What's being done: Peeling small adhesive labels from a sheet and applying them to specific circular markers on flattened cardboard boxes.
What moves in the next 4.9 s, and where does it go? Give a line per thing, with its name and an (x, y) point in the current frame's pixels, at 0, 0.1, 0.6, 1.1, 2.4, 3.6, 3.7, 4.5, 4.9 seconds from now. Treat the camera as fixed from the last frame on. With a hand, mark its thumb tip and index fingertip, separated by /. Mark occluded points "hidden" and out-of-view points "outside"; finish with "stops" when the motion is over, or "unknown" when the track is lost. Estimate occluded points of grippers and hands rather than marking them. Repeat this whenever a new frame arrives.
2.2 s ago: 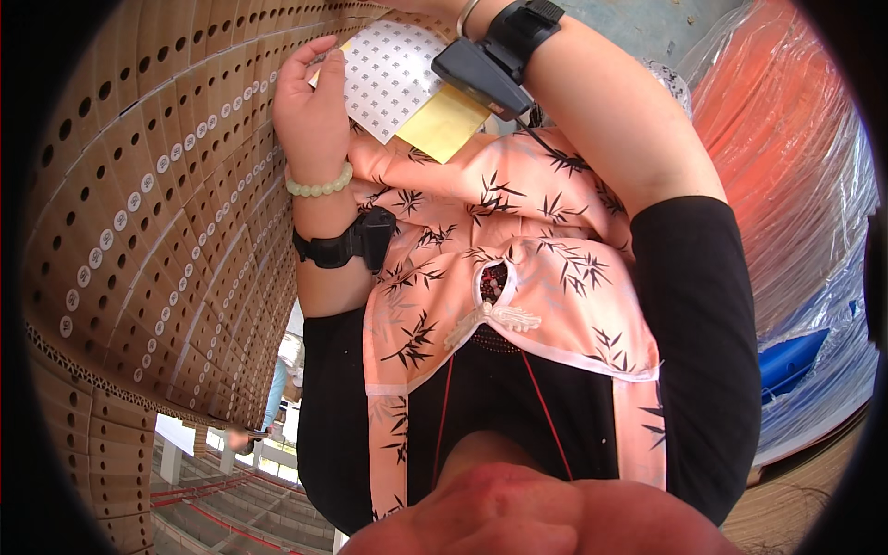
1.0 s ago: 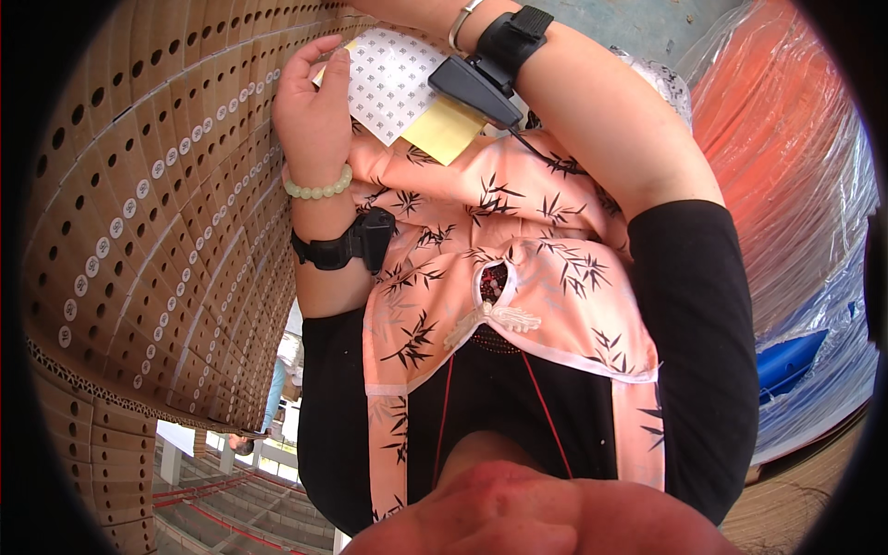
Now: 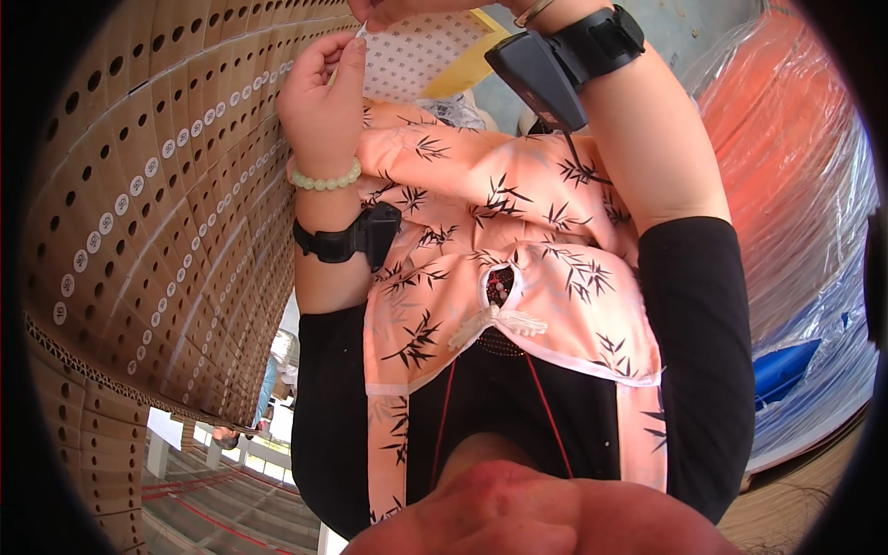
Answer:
label sheet with yellow backing: (420, 53) (428, 50) (423, 78) (422, 87) (418, 79) (420, 86) (422, 86) (427, 68) (421, 71)
small round white label: hidden hidden hidden (358, 39) (345, 24) hidden hidden hidden hidden
right hand: (384, 21)/(388, 15) (390, 21)/(389, 16) (392, 25)/(384, 22) (371, 38)/(371, 26) (367, 13)/(372, 15) outside outside outside (387, 9)/(377, 10)

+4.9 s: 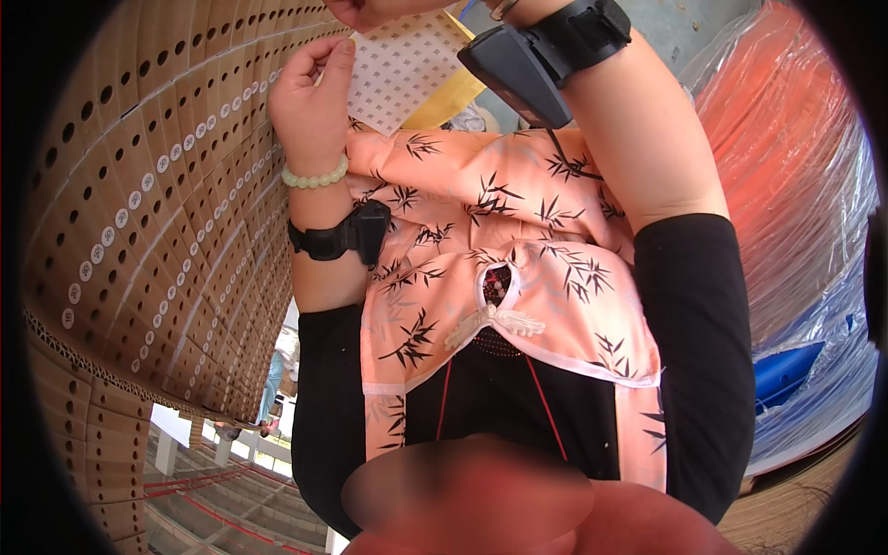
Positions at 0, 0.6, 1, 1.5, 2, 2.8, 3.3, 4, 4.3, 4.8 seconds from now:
right hand: (371, 14)/(363, 15) (363, 28)/(363, 27) (353, 24)/(357, 25) (357, 13)/(355, 15) outside outside outside (361, 8)/(365, 5) (371, 17)/(363, 16) (373, 30)/(363, 30)

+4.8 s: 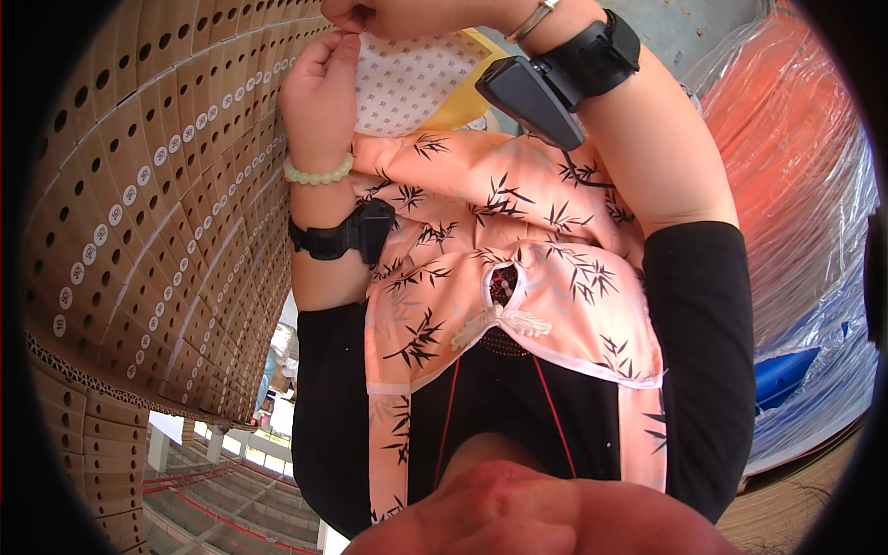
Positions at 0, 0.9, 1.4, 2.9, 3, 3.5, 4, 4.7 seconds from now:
label sheet with yellow backing: (419, 78) (417, 83) (418, 81) (428, 94) (430, 91) (436, 94) (432, 83) (428, 96)
left hand: (349, 40)/(356, 39) (337, 43)/(335, 33) (342, 38)/(340, 26) (370, 46)/(373, 36) (372, 46)/(376, 39) (385, 46)/(387, 42) (364, 43)/(363, 36) (365, 46)/(362, 34)
right hand: (385, 22)/(374, 22) (358, 4)/(354, 5) (357, 9)/(373, 6) outside outside outside (393, 11)/(388, 10) (375, 23)/(373, 14)

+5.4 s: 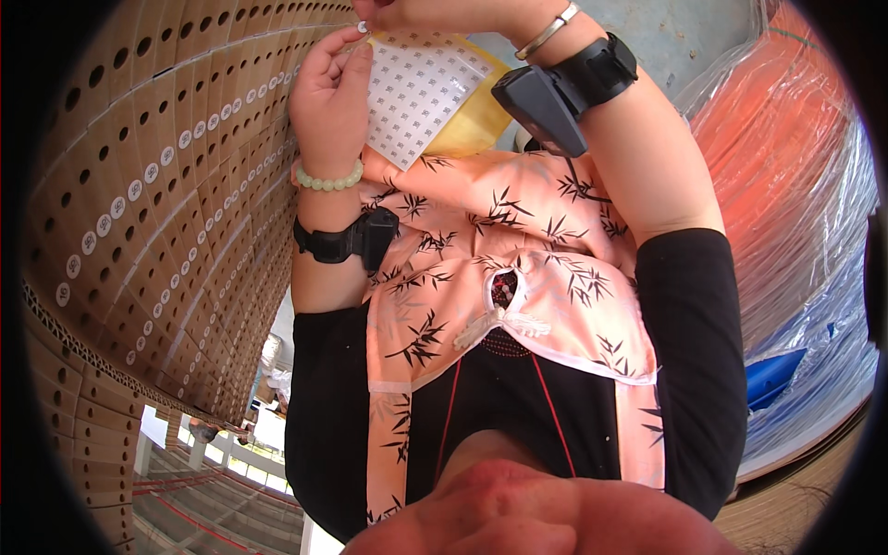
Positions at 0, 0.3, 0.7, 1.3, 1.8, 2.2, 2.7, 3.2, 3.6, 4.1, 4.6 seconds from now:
label sheet with yellow backing: (433, 97) (434, 97) (438, 101) (439, 105) (433, 113) (440, 109) (432, 84) (440, 61) (446, 88) (444, 95) (447, 101)
left hand: (362, 50)/(360, 32) (361, 51)/(359, 33) (382, 53)/(374, 35) (393, 56)/(388, 38) (392, 58)/(389, 41) (393, 58)/(394, 43) (355, 48)/(357, 39) (375, 44)/(367, 37) (383, 43)/(381, 36) stops
right hand: (385, 13)/(385, 8) (383, 19)/(385, 14) outside outside outside outside outside (403, 19)/(404, 10) (402, 19)/(397, 18) (404, 30)/(397, 24) (396, 24)/(392, 19)

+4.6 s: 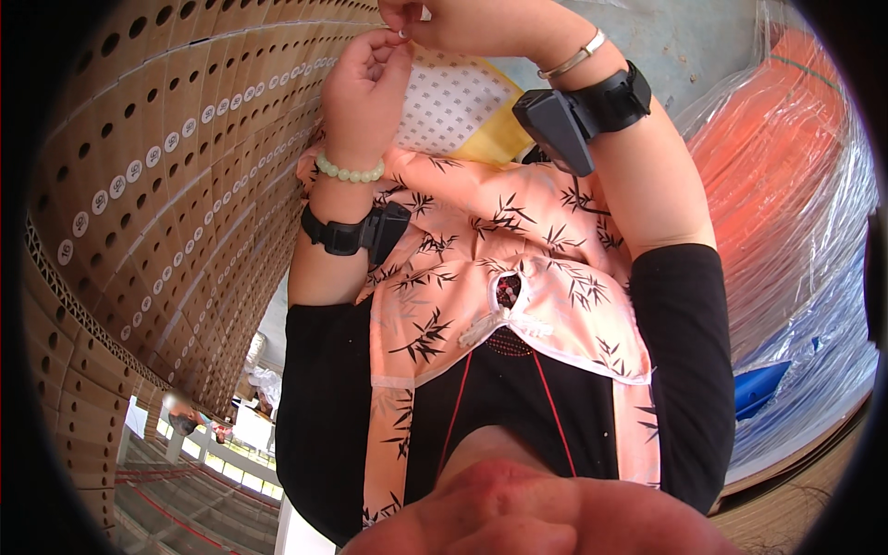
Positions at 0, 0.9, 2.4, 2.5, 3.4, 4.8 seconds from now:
right hand: (420, 25)/(416, 20) (407, 17)/(409, 13) outside outside outside (419, 29)/(416, 26)

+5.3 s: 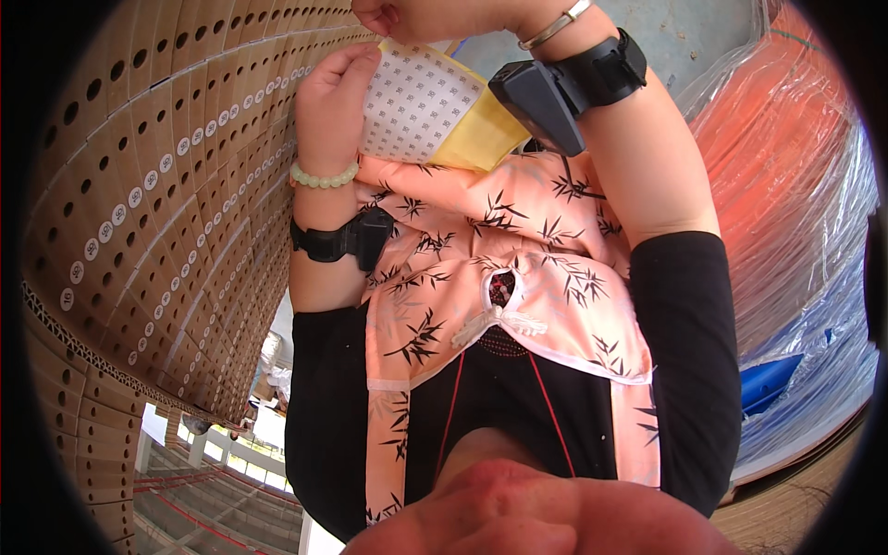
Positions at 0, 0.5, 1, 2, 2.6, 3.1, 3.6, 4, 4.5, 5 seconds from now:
label sheet with yellow backing: (433, 105) (429, 104) (428, 99) (426, 104) (424, 115) (452, 109) (447, 83) (491, 66) (500, 66) (435, 122)
left hand: (370, 56)/(378, 48) (367, 54)/(362, 36) (361, 50)/(357, 32) (371, 54)/(372, 33) (375, 56)/(379, 36) (381, 68)/(382, 55) (353, 504)/(366, 504) (346, 508)/(363, 500) (351, 506)/(370, 497) (287, 314)/(302, 283)
right hand: (408, 29)/(397, 24) (382, 27)/(381, 19) (382, 15)/(387, 14) outside outside outside (455, 54)/(420, 32) (499, 43)/(470, 23) (514, 37)/(483, 12) (474, 108)/(429, 43)

